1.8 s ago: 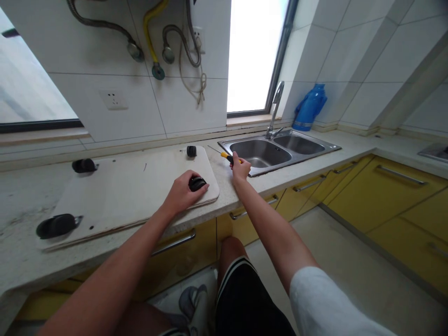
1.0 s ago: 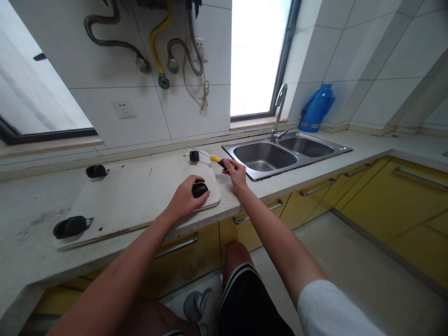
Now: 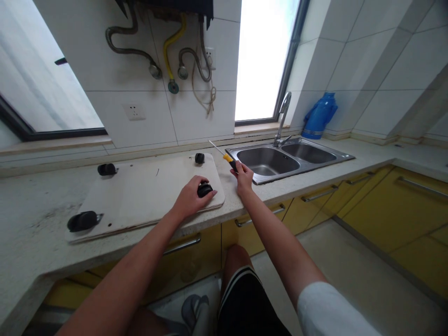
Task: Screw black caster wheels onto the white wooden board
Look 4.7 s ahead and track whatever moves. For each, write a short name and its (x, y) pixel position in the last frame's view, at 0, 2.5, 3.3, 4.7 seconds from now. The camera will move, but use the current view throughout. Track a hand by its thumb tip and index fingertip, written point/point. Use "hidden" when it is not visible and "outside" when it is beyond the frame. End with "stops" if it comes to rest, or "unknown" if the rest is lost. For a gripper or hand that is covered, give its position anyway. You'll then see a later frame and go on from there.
yellow and black screwdriver: (229, 160) (234, 174) (235, 180) (241, 179)
left hand: (214, 190)/(209, 184) (62, 206)/(73, 195) (67, 207)/(73, 201) (87, 213)/(80, 200)
right hand: (235, 160)/(234, 162) (224, 173)/(226, 171) (222, 178)/(223, 176) (227, 175)/(228, 177)

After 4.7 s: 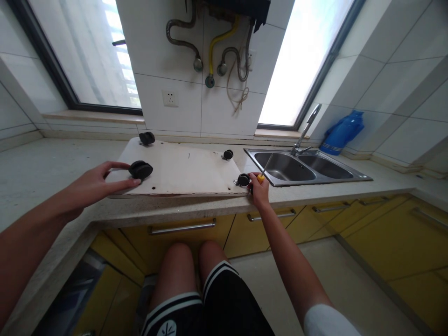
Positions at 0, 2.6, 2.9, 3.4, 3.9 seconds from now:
white wooden board with black casters: (186, 168) (185, 170) (188, 171) (201, 179) (205, 188)
yellow and black screwdriver: (261, 177) (237, 193) (239, 200) (257, 220) (266, 227)
left hand: (141, 179)/(129, 168) (141, 177)/(130, 166) (127, 167)/(127, 164) (136, 191)/(145, 169) (130, 194)/(153, 181)
right hand: (249, 172)/(249, 173) (232, 180)/(227, 182) (234, 187)/(231, 188) (246, 205)/(249, 207) (257, 216)/(254, 216)

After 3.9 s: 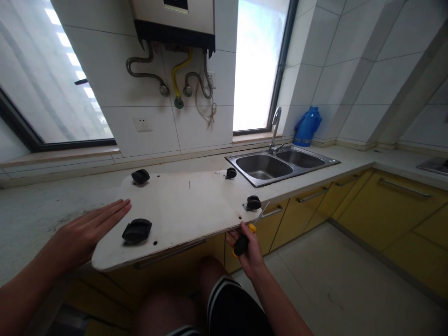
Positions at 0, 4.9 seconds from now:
white wooden board with black casters: (186, 205) (216, 174)
yellow and black screwdriver: (251, 230) (258, 183)
left hand: (106, 230)/(131, 211) (214, 202)/(197, 182)
right hand: (240, 221)/(239, 222) (248, 179)/(250, 180)

